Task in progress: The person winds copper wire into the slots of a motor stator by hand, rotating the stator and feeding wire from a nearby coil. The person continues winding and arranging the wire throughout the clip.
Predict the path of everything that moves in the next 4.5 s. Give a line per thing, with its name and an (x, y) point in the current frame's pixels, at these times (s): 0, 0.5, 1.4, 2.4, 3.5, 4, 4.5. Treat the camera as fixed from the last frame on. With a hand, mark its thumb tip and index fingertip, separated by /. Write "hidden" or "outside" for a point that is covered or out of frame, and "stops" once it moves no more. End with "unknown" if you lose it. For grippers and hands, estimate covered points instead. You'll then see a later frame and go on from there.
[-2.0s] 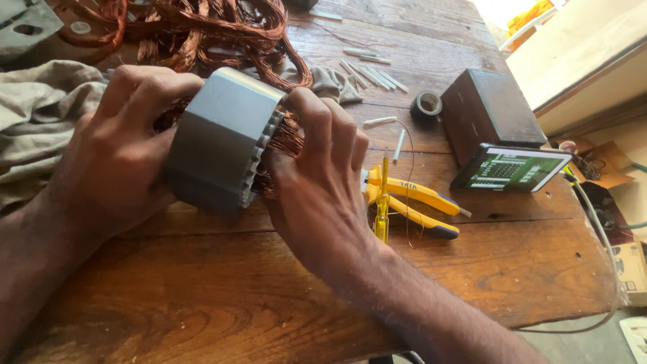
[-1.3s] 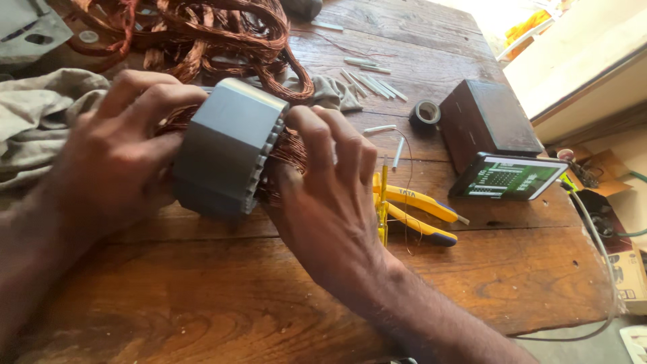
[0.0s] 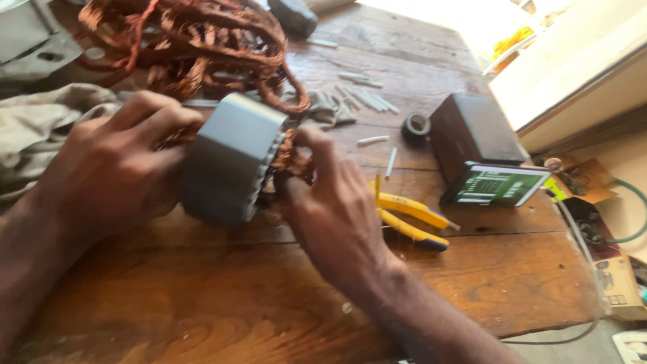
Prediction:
grey motor stator with copper windings: (235, 161) (222, 167) (224, 166) (225, 169) (228, 169) (229, 168) (212, 163)
left hand: (178, 168)/(182, 152) (167, 190)/(180, 154) (172, 175)/(178, 144) (169, 172)/(173, 150) (170, 184)/(177, 149) (177, 166)/(179, 136) (150, 183)/(176, 143)
right hand: (281, 195)/(292, 181) (272, 192)/(274, 176) (270, 198)/(279, 188) (258, 224)/(279, 200) (275, 222)/(286, 195) (273, 209)/(288, 195) (255, 214)/(263, 191)

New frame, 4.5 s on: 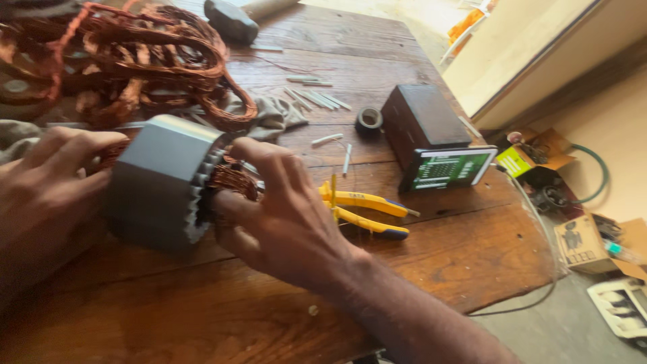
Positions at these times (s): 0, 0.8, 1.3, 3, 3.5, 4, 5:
grey motor stator with copper windings: (167, 184) (178, 183) (184, 177) (187, 176) (184, 177) (184, 176) (188, 181)
left hand: (104, 213)/(127, 168) (134, 198)/(126, 177) (147, 172)/(143, 166) (154, 201)/(143, 173) (156, 200)/(145, 169) (156, 201)/(147, 172) (154, 199)/(150, 181)
right hand: (217, 230)/(222, 206) (247, 224)/(258, 207) (245, 200)/(254, 192) unknown

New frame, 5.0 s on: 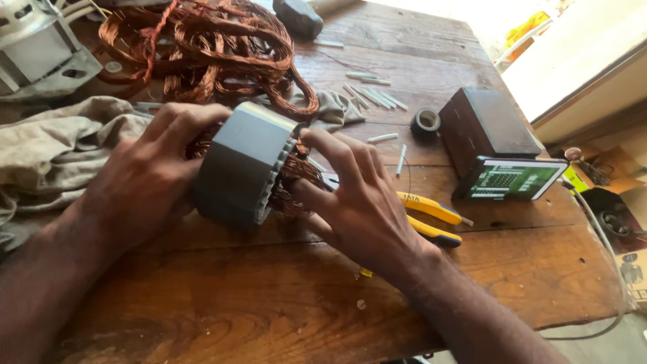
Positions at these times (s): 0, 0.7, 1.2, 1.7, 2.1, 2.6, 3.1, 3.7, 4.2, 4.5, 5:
grey motor stator with copper windings: (246, 166) (229, 162) (223, 162) (234, 164) (241, 163) (244, 161) (225, 162) (230, 169) (232, 171) stops
left hand: (212, 180)/(211, 163) (207, 193)/(202, 158) (207, 200)/(210, 149) (217, 198)/(221, 173) (219, 188)/(222, 168) (206, 185)/(203, 164) (177, 178)/(194, 154) (188, 177)/(189, 168) (206, 191)/(207, 173) (212, 189)/(212, 162) (201, 190)/(211, 158)
right hand: (294, 218)/(302, 188) (280, 200)/(294, 196) (276, 200)/(278, 188) (276, 207)/(275, 189) (284, 197)/(281, 173) (280, 229)/(287, 193) (275, 222)/(287, 202) (277, 212)/(286, 192) (278, 210)/(285, 194) (290, 217)/(293, 190) (287, 218)/(290, 194)

